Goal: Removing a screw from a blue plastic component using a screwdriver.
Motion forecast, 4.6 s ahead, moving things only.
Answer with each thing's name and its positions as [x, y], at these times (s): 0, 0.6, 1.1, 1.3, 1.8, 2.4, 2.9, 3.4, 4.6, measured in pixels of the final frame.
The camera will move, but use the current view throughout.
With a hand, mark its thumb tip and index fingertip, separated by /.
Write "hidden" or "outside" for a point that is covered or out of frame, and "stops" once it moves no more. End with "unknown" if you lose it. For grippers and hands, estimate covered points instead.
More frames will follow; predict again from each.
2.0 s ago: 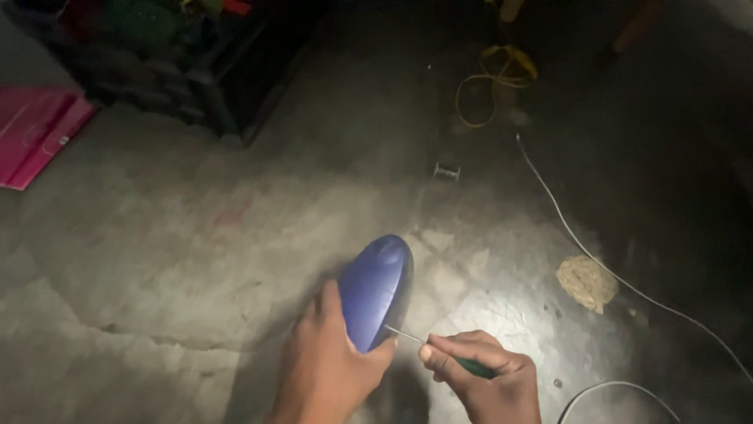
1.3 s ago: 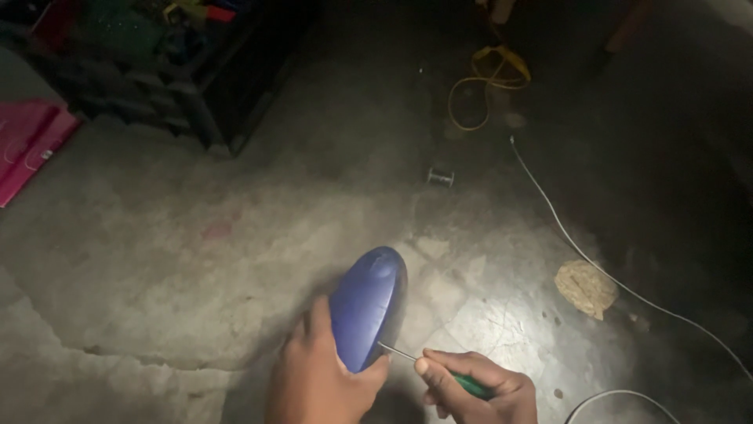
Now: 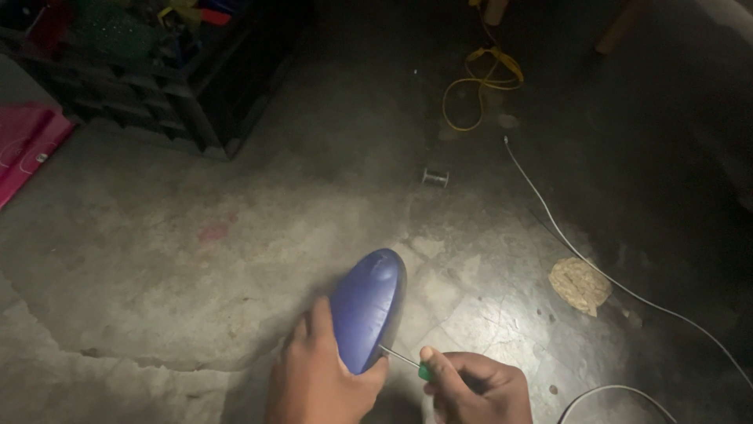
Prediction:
right hand: [427, 350]/[428, 377] [428, 358]/[422, 395] [410, 384]/[416, 376] [431, 361]/[426, 392] [410, 377]/[417, 365] [412, 358]/[413, 378] [417, 377]/[411, 359] [409, 388]/[412, 372] [419, 372]/[424, 366]

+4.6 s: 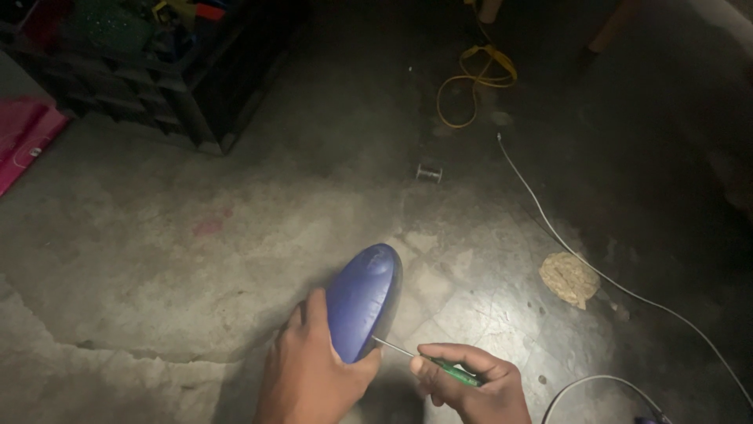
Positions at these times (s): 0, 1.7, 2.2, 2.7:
blue and black plastic housing: [356, 312] [340, 333] [328, 323] [325, 321]
green-handled screwdriver: [431, 362] hidden hidden [368, 415]
left hand: [377, 347]/[321, 285] [337, 321]/[308, 309] [345, 323]/[303, 307] [346, 325]/[293, 302]

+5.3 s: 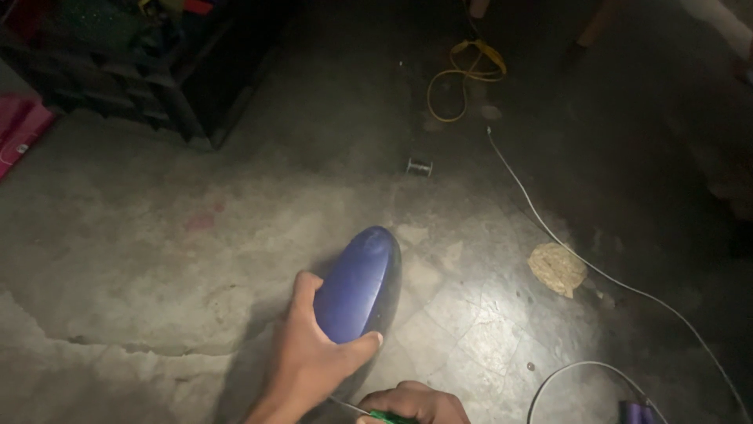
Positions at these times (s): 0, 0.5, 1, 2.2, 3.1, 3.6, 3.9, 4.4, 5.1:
green-handled screwdriver: [374, 413] [372, 416] [370, 419] [379, 414] [383, 402] [378, 398] [379, 406] [379, 399] [386, 409]
left hand: [378, 332]/[332, 289] [377, 336]/[333, 294] [379, 334]/[332, 290] [376, 327]/[324, 281] [372, 322]/[320, 284] [367, 317]/[320, 290] stops

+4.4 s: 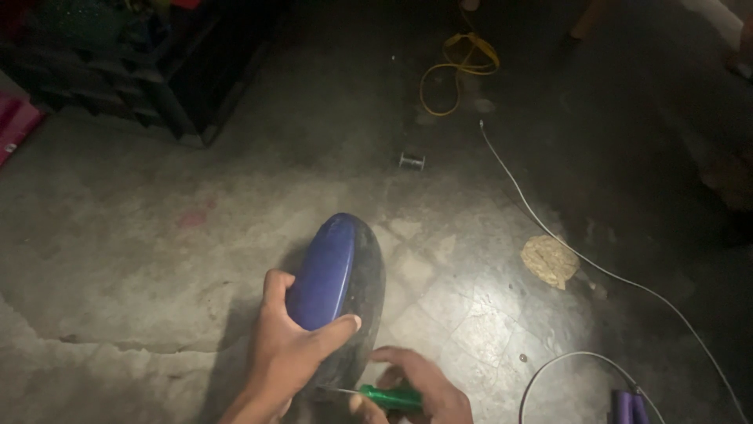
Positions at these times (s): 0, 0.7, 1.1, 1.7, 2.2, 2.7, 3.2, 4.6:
green-handled screwdriver: [372, 395] [380, 404] [370, 400] [369, 390] [374, 399] [371, 398] [371, 393] [414, 390]
left hand: [356, 315]/[309, 290] [357, 313]/[308, 282] [356, 312]/[304, 281] [353, 311]/[307, 286] [355, 312]/[309, 286] [352, 310]/[306, 284] [352, 313]/[306, 287] [331, 308]/[291, 281]
right hand: [369, 396]/[370, 374] [369, 389]/[382, 401] [370, 396]/[382, 387] [365, 397]/[361, 388] [372, 395]/[382, 387] [366, 403]/[367, 397] [366, 404]/[361, 396] [390, 379]/[399, 386]

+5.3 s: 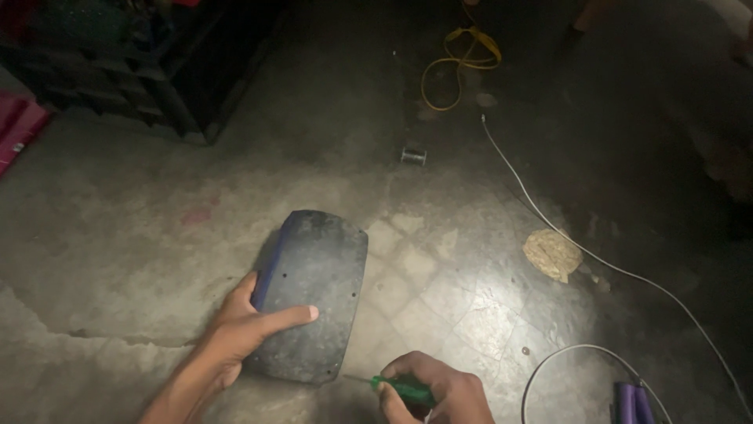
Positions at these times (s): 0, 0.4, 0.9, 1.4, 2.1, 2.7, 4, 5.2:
green-handled screwdriver: [386, 385] [372, 392] [363, 391] [355, 394] [354, 392] stops
right hand: [386, 387]/[390, 375] [370, 393]/[372, 379] [359, 395]/[360, 379] [350, 401]/[350, 384] [358, 410]/[344, 393] [356, 397]/[349, 385] [357, 386]/[347, 379] [357, 396]/[350, 384]

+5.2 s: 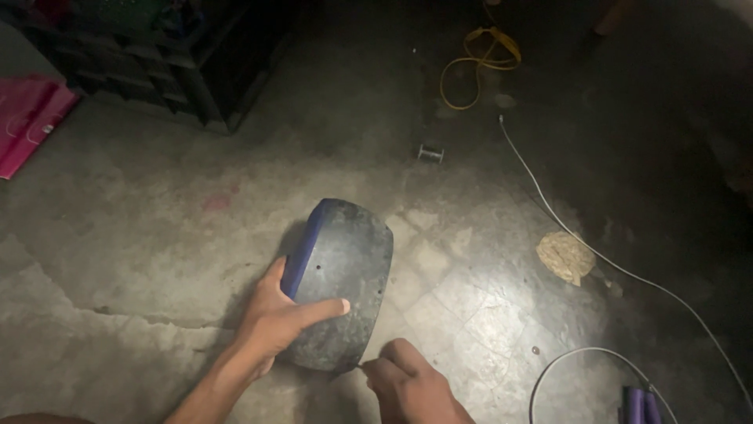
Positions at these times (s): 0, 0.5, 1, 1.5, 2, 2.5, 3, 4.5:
blue and black plastic housing: [334, 285] [336, 285] [334, 286] [332, 286] [332, 285] [332, 283] [334, 284] [350, 324]
green-handled screwdriver: [375, 377] [376, 378] [379, 384] [379, 381] [378, 378] [383, 376] [382, 377] [454, 341]
left hand: [345, 302]/[315, 265] [347, 302]/[316, 265] [346, 302]/[317, 264] [343, 302]/[313, 265] [343, 302]/[316, 265] [344, 301]/[315, 264] [345, 302]/[313, 267] [342, 344]/[335, 291]
right hand: [375, 385]/[368, 373] [382, 384]/[375, 375] [373, 382]/[388, 382] [370, 386]/[369, 361] [378, 393]/[362, 373] [389, 388]/[376, 385] [384, 386]/[376, 382] [447, 341]/[456, 335]

